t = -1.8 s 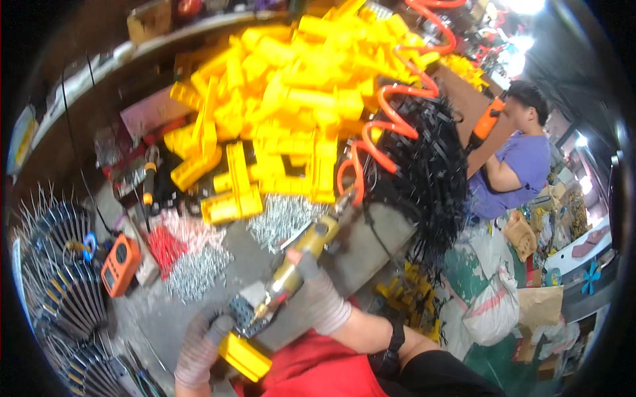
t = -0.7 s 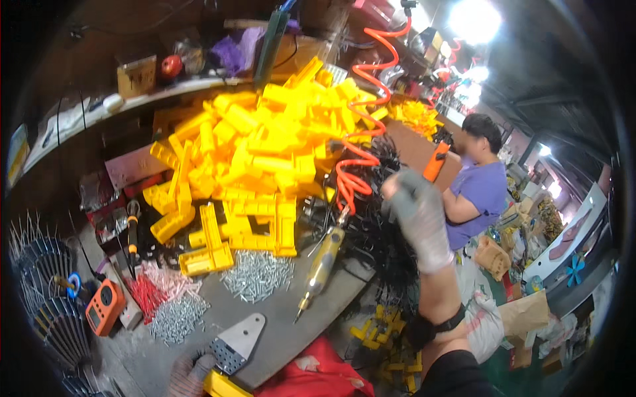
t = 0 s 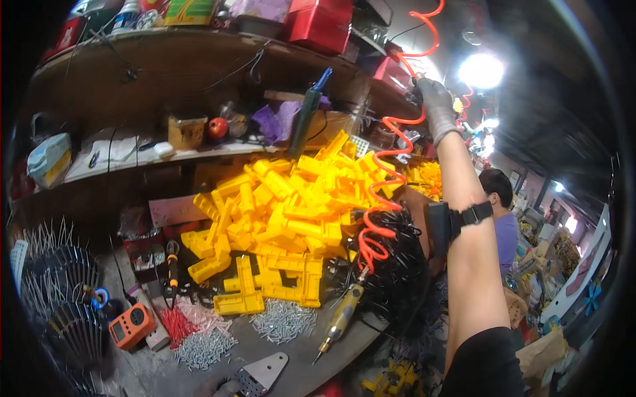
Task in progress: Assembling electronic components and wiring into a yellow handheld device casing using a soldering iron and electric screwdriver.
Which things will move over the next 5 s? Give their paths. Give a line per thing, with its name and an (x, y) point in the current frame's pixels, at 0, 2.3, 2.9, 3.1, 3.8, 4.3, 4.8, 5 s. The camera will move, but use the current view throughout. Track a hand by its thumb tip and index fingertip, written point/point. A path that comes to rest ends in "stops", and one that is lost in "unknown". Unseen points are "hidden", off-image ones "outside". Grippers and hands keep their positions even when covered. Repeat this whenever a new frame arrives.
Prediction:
gold pneumatic screwdriver: (343, 315) (343, 315) (354, 313) (325, 329) (298, 345) (293, 351) (291, 339) (292, 338)
yellow casing with metal heating plate: (250, 385) (238, 394) (240, 394) (236, 396) outside outside (234, 394) (234, 393)

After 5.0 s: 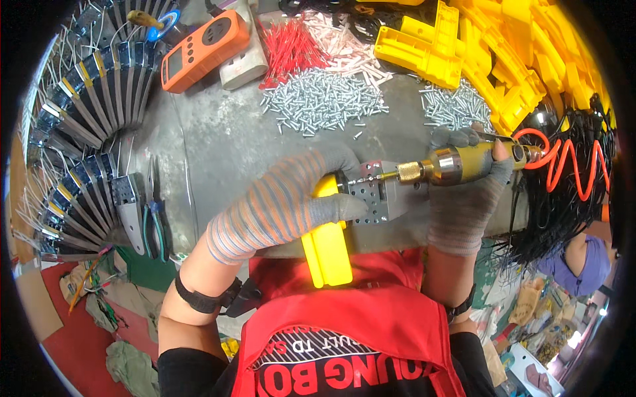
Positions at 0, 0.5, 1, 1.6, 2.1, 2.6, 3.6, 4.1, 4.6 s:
gold pneumatic screwdriver: (465, 164) (461, 163) (534, 182) (539, 185) stops
yellow casing with metal heating plate: (328, 203) (328, 201) (330, 204) (370, 185) (338, 191) (307, 185) (323, 190) stops
black power cord: hidden hidden hidden hidden hidden (610, 185) (449, 195) (446, 190) (419, 166)
left hand: (359, 212)/(351, 184) (360, 209)/(350, 178) (360, 223)/(373, 156) (406, 225)/(448, 134) (313, 224)/(326, 163) (285, 223)/(276, 165) (385, 246)/(385, 239) (325, 89)/(327, 81) (352, 80)/(347, 64)
right hand: (503, 146)/(479, 129) (496, 145)/(471, 128) (538, 183)/(538, 175) (415, 247)/(438, 164) unknown

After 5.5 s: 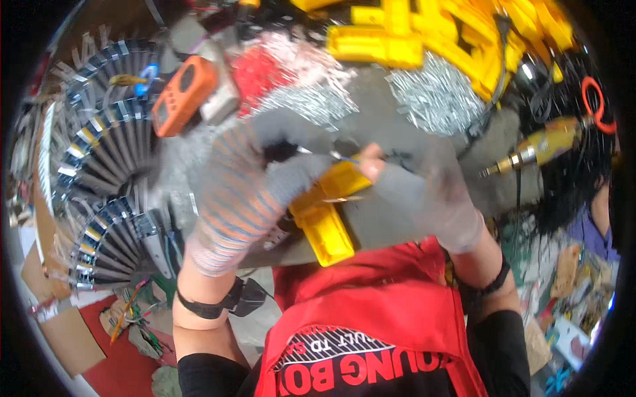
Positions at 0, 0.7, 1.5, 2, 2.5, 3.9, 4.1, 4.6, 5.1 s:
black power cord: (383, 167) (364, 150) (341, 129) (349, 35) (353, 10) hidden (414, 13) (389, 72) (386, 112)
small white insulating sleeve: (313, 151) (321, 137) (329, 123) (342, 24) hidden hidden hidden hidden hidden
left hand: (319, 166)/(319, 151) (346, 160)/(342, 133) (274, 132)/(276, 111) (461, 281)/(481, 257) (464, 232)/(476, 208) (466, 203)/(453, 157) (413, 136)/(404, 73) (297, 121)/(284, 71) (366, 118)/(368, 100)
right hand: (368, 166)/(364, 165) (351, 194)/(348, 151) (348, 131)/(339, 132) (350, 39)/(343, 47) (358, 11)/(360, 15) outside/(368, 1) outside (398, 74)/(378, 86) (393, 121)/(379, 123)

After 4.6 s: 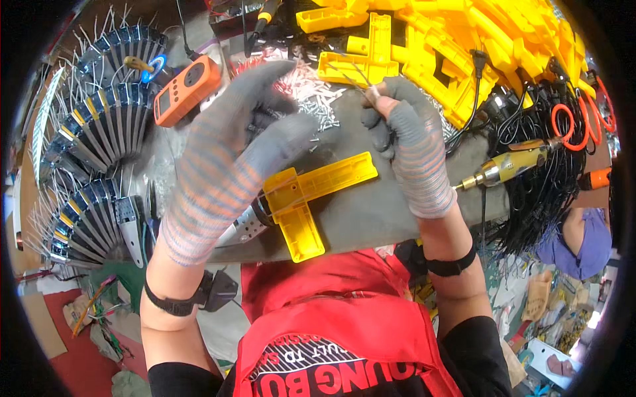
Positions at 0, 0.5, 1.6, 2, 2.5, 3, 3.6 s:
black power cord: (376, 91) (369, 119) (371, 76) (356, 84) (351, 102) (350, 105) (354, 138)
small white insulating sleeve: hidden hidden hidden (299, 81) (301, 99) (301, 109) (305, 136)
left hand: (301, 113)/(294, 76) (353, 120)/(356, 108) (293, 64)/(292, 66) (295, 83)/(297, 77) (287, 107)/(289, 94) (287, 114)/(287, 102) (313, 152)/(306, 113)
right hand: (383, 93)/(365, 102) (374, 127)/(362, 131) (370, 78)/(360, 96) (350, 91)/(349, 110) (337, 112)/(341, 130) (334, 118)/(340, 127) (345, 149)/(344, 159)

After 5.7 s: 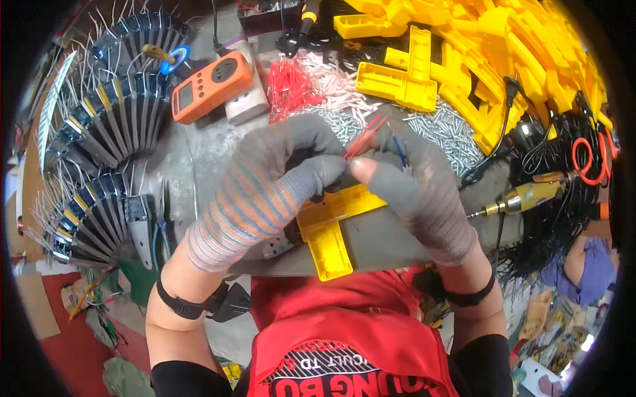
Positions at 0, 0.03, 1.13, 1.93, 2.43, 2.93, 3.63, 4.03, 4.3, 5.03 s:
black power cord: (403, 161) (403, 159) (362, 235) (357, 201) (346, 209) (341, 217) (343, 218) (340, 215) (342, 229) (362, 250)
indicator light with red leads: (364, 139) (364, 139) hidden (317, 211) (302, 197) (316, 211) (331, 229) (321, 228) (308, 219) (311, 220)
left hand: (338, 168)/(334, 170) (340, 170)/(336, 173) (320, 217)/(317, 209) (320, 223)/(314, 211) (319, 225)/(310, 212) (319, 227)/(316, 208) (307, 225)/(303, 216) (313, 230)/(310, 223) (318, 237)/(313, 230) (304, 205)/(302, 187)
right hand: (362, 167)/(361, 159) (360, 167)/(358, 156) (350, 238)/(347, 224) (349, 214)/(352, 212) (342, 212)/(332, 204) (341, 217)/(349, 221) (334, 232)/(345, 237) (337, 228)/(346, 235) (342, 237)/(346, 221) (348, 201)/(348, 189)

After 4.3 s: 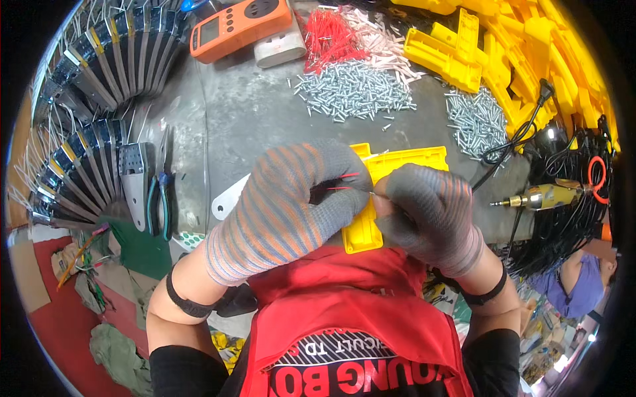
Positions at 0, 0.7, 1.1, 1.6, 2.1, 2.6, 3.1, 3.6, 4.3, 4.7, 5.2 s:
black power cord: (384, 197) (410, 222) (410, 222) (410, 222) (409, 207) (391, 207) (380, 206) (380, 215) (400, 213) (394, 216) (426, 207)
indicator light with red leads: (343, 183) (346, 184) (354, 190) (353, 189) (359, 195) hidden hidden hidden hidden hidden (332, 181)
left hand: (353, 204)/(348, 196) (342, 166)/(338, 145) (347, 164)/(345, 155) (350, 171)/(346, 159) (361, 196)/(348, 180) (360, 195)/(350, 181) (356, 185)/(354, 168) (351, 192)/(348, 180) (353, 192)/(351, 182) (367, 197)/(361, 182) (200, 272)/(215, 256)
right hand: (376, 207)/(384, 190) (383, 168)/(384, 155) (389, 175)/(378, 156) (389, 169)/(388, 152) (389, 207)/(389, 188) (388, 183)/(379, 176) (380, 186)/(380, 181) (379, 187)/(387, 176) (376, 186)/(380, 185) (385, 198)/(392, 189) (438, 172)/(432, 152)

